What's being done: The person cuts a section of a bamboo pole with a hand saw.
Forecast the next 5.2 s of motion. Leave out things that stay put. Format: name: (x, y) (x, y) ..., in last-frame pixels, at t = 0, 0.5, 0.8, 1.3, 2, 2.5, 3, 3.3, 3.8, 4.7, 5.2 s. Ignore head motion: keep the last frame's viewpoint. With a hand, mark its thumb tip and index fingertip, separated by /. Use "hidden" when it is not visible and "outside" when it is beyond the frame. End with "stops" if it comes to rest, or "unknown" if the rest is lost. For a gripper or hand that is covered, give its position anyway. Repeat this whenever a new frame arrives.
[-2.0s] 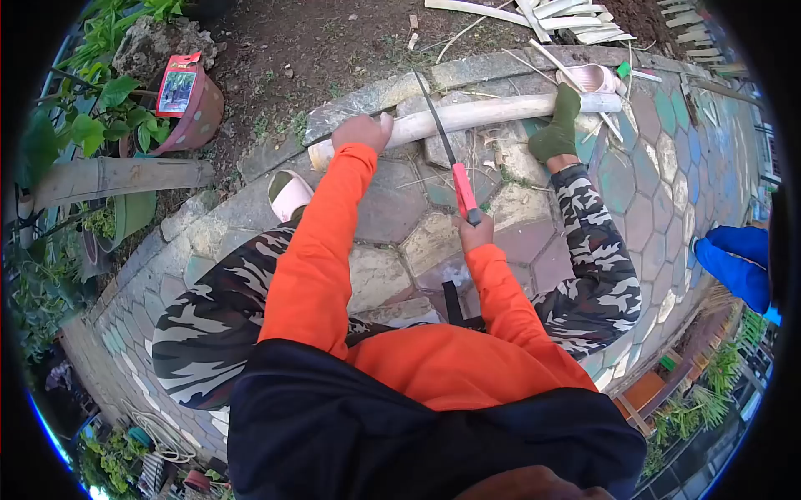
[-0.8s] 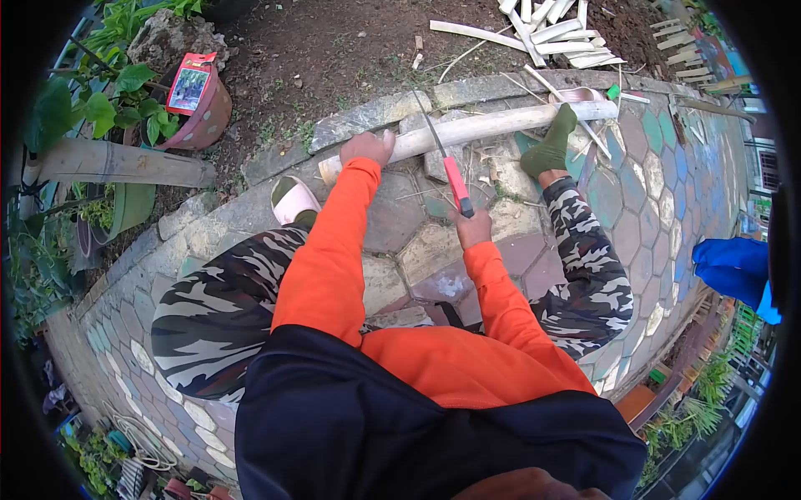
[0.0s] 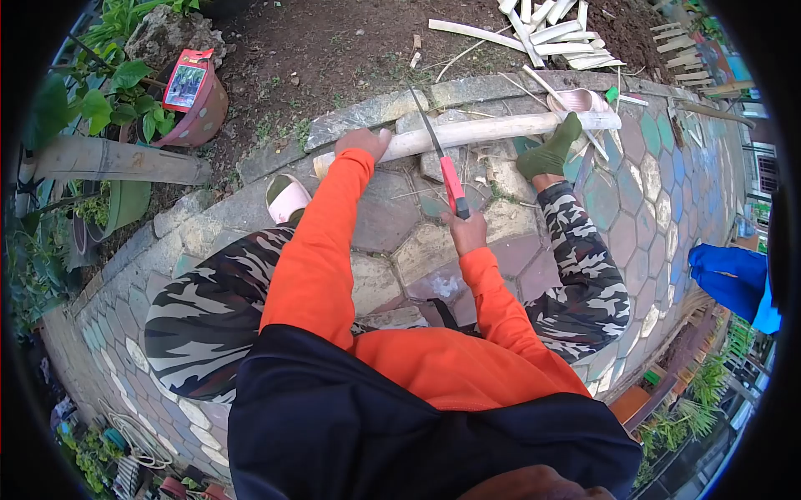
hand saw with red handle: (447, 162) (444, 160) (444, 156) (451, 160) (453, 156) (456, 160) (461, 172) (452, 148) (461, 171) (461, 171) (453, 149)
left hand: (387, 128)/(366, 141) (399, 150)/(371, 135) (380, 157)/(380, 136) (385, 160)/(382, 146) (388, 155)/(383, 146) stops
right hand: (445, 213)/(452, 218) (443, 212)/(450, 220) (440, 209)/(444, 216) (448, 215)/(458, 222) (454, 211)/(459, 220) (460, 218)/(467, 225) (463, 230)/(470, 236) (455, 203)/(462, 210) (463, 226)/(467, 235) (462, 230)/(467, 238) (455, 205)/(463, 214)

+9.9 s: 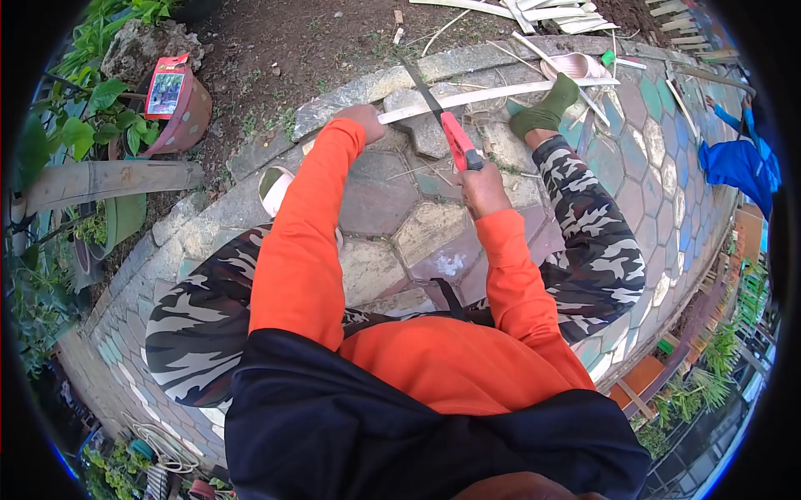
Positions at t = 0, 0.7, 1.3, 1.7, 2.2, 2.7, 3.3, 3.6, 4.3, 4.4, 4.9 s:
hand saw with red handle: (447, 117) (463, 143) (441, 109) (440, 110) (445, 115) (446, 120) (448, 123) (442, 114) (437, 111) (439, 107) (450, 134)
right hand: (456, 176)/(460, 184) (472, 207)/(480, 213) (456, 162)/(460, 167) (457, 167)/(464, 174) (464, 179)/(464, 187) (465, 179)/(468, 187) (459, 180)/(468, 184) (456, 174)/(462, 180) (454, 163)/(462, 169) (452, 162)/(457, 167) (468, 192)/(474, 198)

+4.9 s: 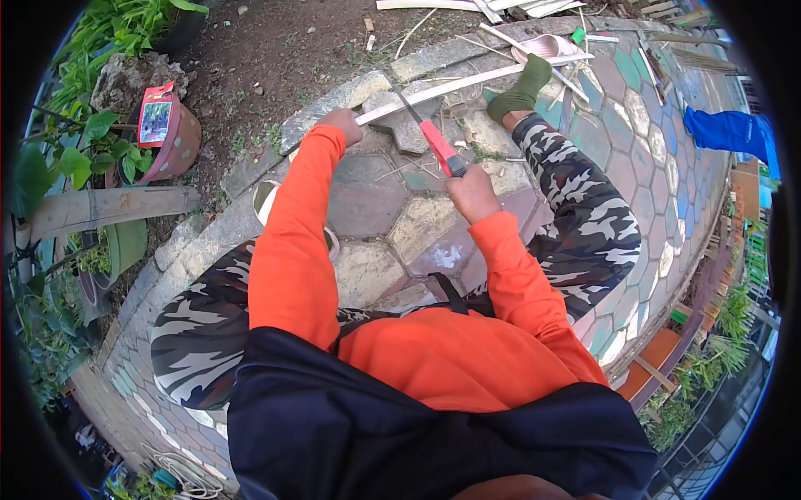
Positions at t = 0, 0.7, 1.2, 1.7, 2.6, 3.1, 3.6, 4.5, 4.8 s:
hand saw with red handle: (427, 126) (414, 143) (397, 126) (398, 123) (403, 128) (410, 139) (424, 154) (409, 137) (393, 119)
long pale bamboo pole: (439, 90) (420, 103) stops
left hand: (354, 128)/(356, 123) (337, 149)/(334, 144) stops
right hand: (451, 180)/(458, 186) (432, 200)/(447, 212) (415, 181)/(428, 184) (419, 179)/(430, 184) (427, 186)/(437, 191) (429, 199)/(438, 205) (440, 215)/(449, 220) (433, 197)/(443, 202) (414, 170)/(426, 174)

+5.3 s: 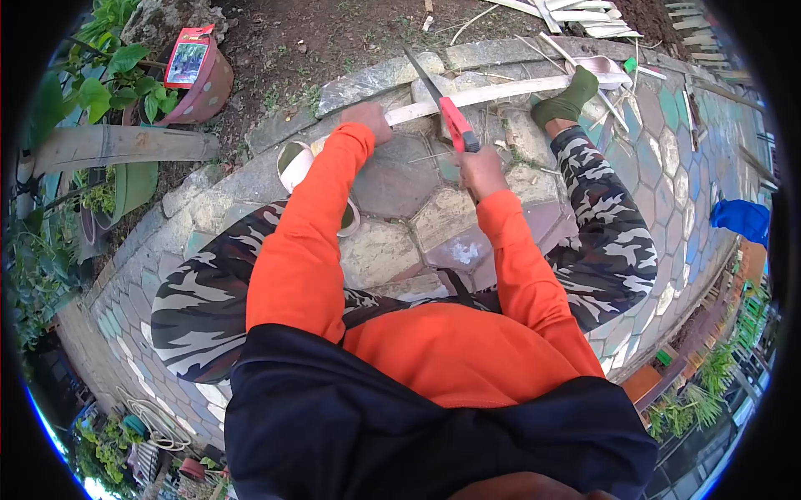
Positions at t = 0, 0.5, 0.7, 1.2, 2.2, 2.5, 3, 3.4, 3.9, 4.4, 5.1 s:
hand saw with red handle: (446, 102) (456, 119) (453, 119) (445, 108) (446, 106) (442, 105) (458, 124) (454, 136) (433, 134) (433, 134) (425, 135)
long pale bamboo pole: (469, 97) (467, 94) (468, 96) (471, 97) (470, 96) (471, 98) (471, 98) (475, 101) (459, 103) (454, 102) (451, 96)
left hand: (382, 127)/(378, 124) (379, 123)/(372, 119) (383, 123)/(379, 119) (386, 127)/(381, 123) (387, 126)/(379, 121) (389, 131)/(381, 124) (396, 132)/(380, 122) (405, 143)/(374, 122) (393, 142)/(357, 126) (392, 136)/(358, 130) (374, 125)/(351, 118)
right hand: (457, 160)/(461, 168) (468, 184)/(474, 192) (463, 177)/(470, 185) (455, 165)/(463, 171) (457, 163)/(464, 169) (455, 164)/(464, 170) (463, 181)/(470, 185) (461, 192)/(474, 198) (443, 189)/(453, 190) (442, 187)/(453, 192) (433, 187)/(445, 191)

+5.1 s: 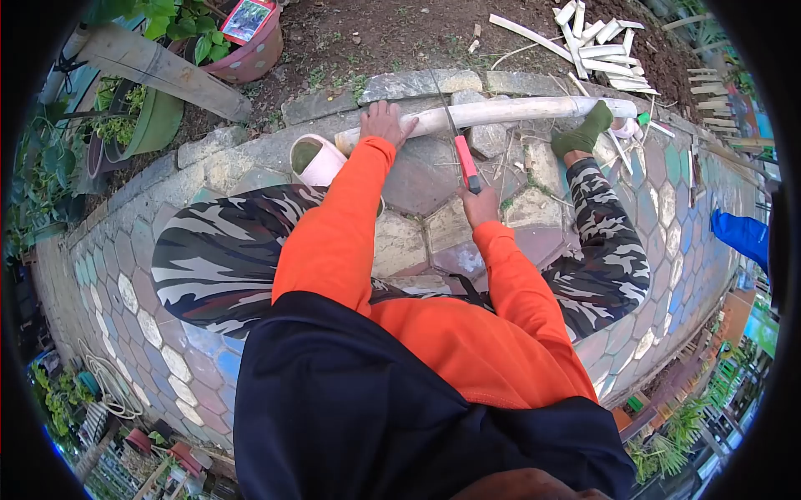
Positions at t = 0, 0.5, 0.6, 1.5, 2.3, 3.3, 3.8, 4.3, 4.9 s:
hand saw with red handle: (459, 140) (459, 137) (459, 135) (466, 124) (469, 136) (465, 135) (485, 137) (492, 153) (491, 158)
long pale bamboo pole: (488, 111) (492, 110) (491, 110) (490, 110) (507, 113) (503, 110) (517, 114) (515, 129) (511, 131)
left hand: (415, 121)/(394, 111) (421, 111)/(408, 111) (427, 108)/(413, 118) (420, 106)/(411, 118) (436, 104)/(422, 115) (428, 98)/(421, 115) (449, 98)/(438, 112) (450, 118)/(434, 132) (450, 116)/(437, 131)
right hand: (458, 188)/(467, 194) (458, 184)/(464, 194) (457, 183)/(463, 192) (461, 166)/(468, 175) (466, 179)/(473, 189) (464, 178)/(470, 185) (481, 184)/(488, 190) (487, 198)/(490, 205) (488, 199)/(493, 205)

